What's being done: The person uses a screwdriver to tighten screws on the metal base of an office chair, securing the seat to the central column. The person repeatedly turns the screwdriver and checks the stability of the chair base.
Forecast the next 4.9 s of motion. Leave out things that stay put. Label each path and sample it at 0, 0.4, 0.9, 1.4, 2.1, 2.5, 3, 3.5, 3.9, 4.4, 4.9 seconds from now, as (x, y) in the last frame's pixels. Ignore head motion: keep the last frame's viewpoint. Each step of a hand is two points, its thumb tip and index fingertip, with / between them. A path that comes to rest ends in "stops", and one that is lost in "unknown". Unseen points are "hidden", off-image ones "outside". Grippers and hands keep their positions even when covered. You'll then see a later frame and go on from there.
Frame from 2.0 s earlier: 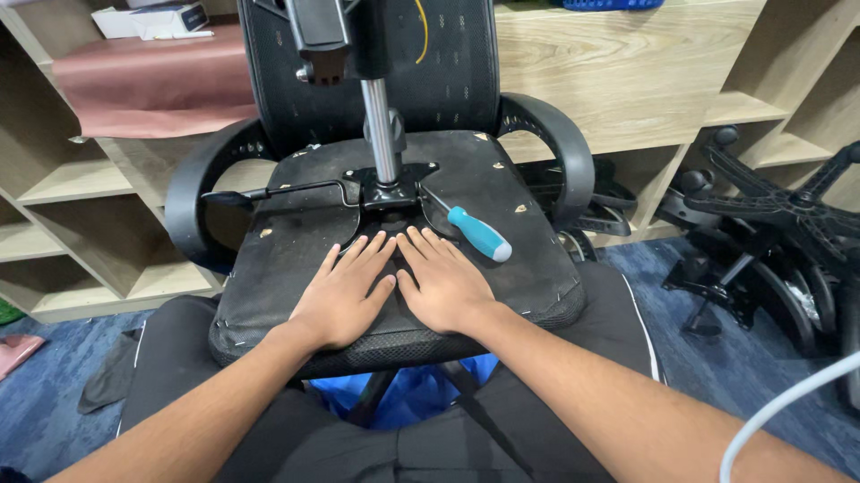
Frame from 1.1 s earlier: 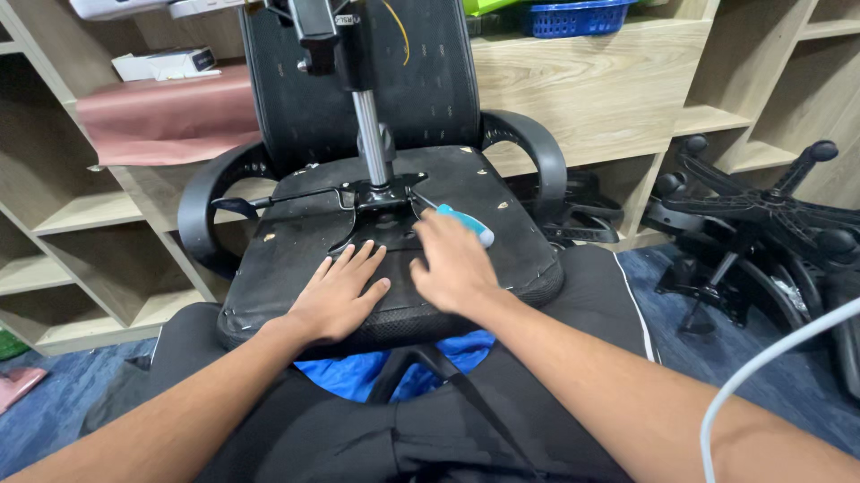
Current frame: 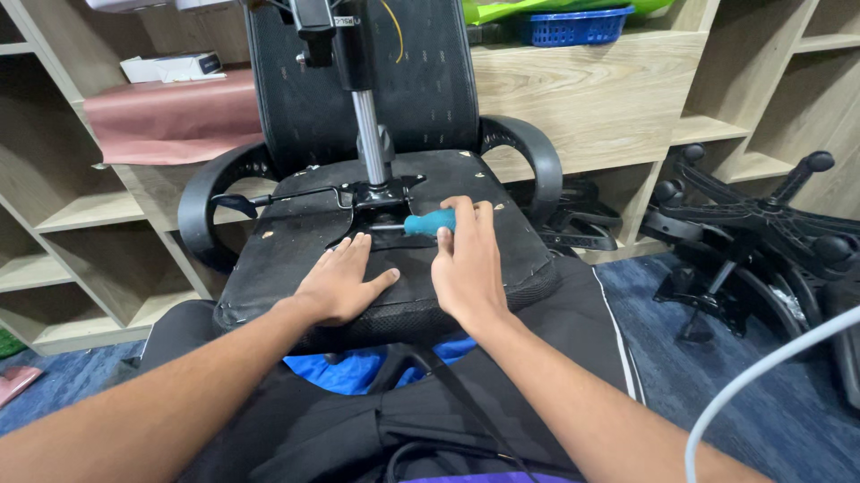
right hand: (445, 232)/(444, 207) (436, 226)/(444, 195) (433, 224)/(445, 189) (427, 222)/(443, 203) (418, 214)/(436, 207) (423, 221)/(439, 187) (429, 217)/(444, 215) (429, 223)/(444, 193) (424, 228)/(444, 210) (419, 223)/(444, 196) (424, 225)/(442, 208)

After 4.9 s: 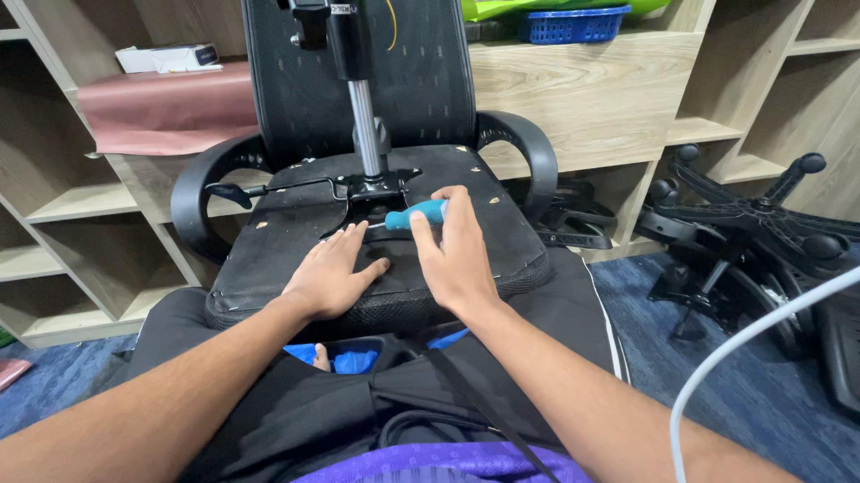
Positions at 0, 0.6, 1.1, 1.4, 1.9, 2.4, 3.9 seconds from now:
teal-handled screwdriver: (407, 217) (407, 206) (405, 212) (411, 208) (409, 211) (428, 242) (414, 248)
left hand: (385, 263)/(360, 221) (385, 264)/(358, 217) (384, 264)/(362, 218) (390, 265)/(362, 217) (382, 311)/(415, 249) (363, 336)/(412, 255) (346, 326)/(375, 254)
right hand: (419, 218)/(437, 201) (417, 208)/(440, 171) (418, 205)/(434, 188) (429, 208)/(446, 177) (426, 210)/(440, 180) (454, 257)/(464, 229) (446, 312)/(413, 258)

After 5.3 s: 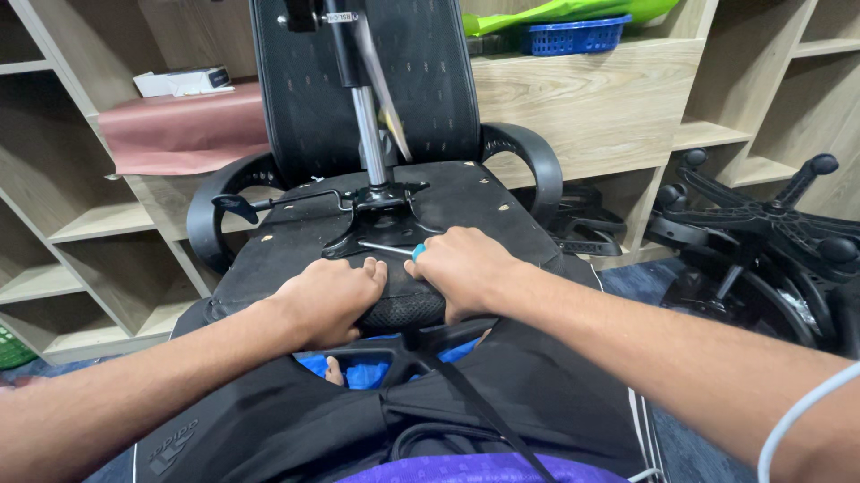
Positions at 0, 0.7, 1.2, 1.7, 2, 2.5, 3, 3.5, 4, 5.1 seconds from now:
teal-handled screwdriver: (418, 251) (423, 271) (432, 265) (434, 249) (425, 236) (422, 224) (422, 222) (409, 230) stops
left hand: (351, 333)/(376, 263) (391, 295)/(398, 252) (391, 291)/(377, 244) (392, 286)/(375, 238) (396, 284)/(370, 236) (395, 280)/(368, 231) (394, 279)/(388, 232) (367, 271)/(338, 224) (375, 273)/(365, 233) (379, 276)/(363, 235)
right hand: (454, 317)/(420, 274) (428, 283)/(426, 258) (433, 278)/(450, 263) (430, 260)/(451, 237) (419, 229)/(449, 214) (423, 233)/(449, 198) (425, 232)/(441, 197) (415, 240)/(428, 204) (422, 222)/(429, 207) (419, 233)/(439, 205)

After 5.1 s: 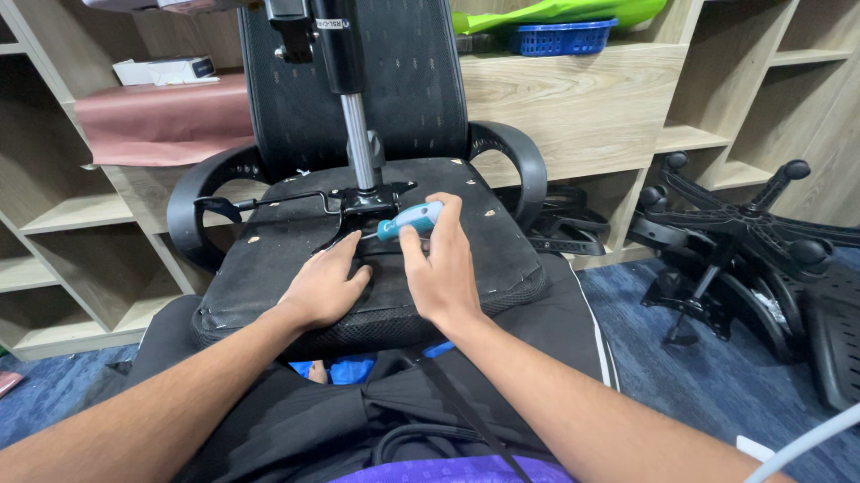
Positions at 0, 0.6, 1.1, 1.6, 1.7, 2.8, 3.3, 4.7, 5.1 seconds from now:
right hand: (409, 227)/(429, 200) (412, 232)/(428, 192) (400, 226)/(424, 182) (398, 221)/(416, 195) (399, 222)/(422, 185) (402, 232)/(421, 199) (403, 223)/(427, 182) (408, 226)/(427, 185) (398, 223)/(416, 200)

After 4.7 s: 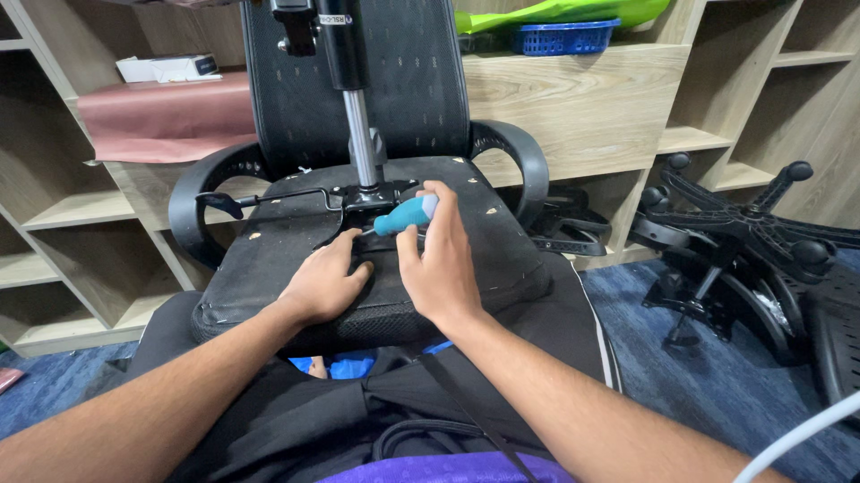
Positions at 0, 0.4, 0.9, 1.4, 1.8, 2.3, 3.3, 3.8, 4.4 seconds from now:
right hand: (409, 224)/(428, 183) (399, 221)/(418, 198) (395, 224)/(416, 199) (410, 226)/(424, 186) (397, 219)/(413, 200) (396, 233)/(417, 204) (393, 223)/(413, 192) stops

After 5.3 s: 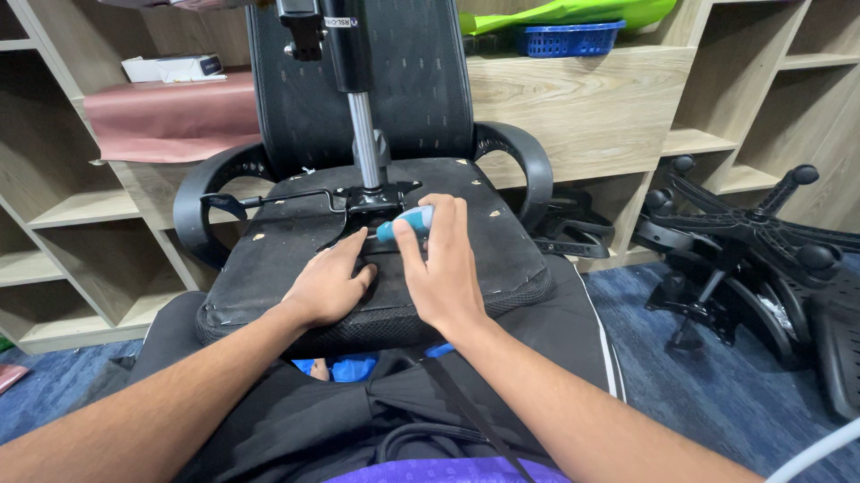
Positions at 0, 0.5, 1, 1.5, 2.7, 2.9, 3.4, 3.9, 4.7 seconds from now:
right hand: (400, 226)/(420, 204) (411, 228)/(428, 191) (403, 226)/(424, 189) (397, 231)/(424, 205) (396, 226)/(418, 195) (401, 229)/(421, 190) (399, 226)/(416, 195) (402, 232)/(420, 202) (415, 238)/(428, 203)

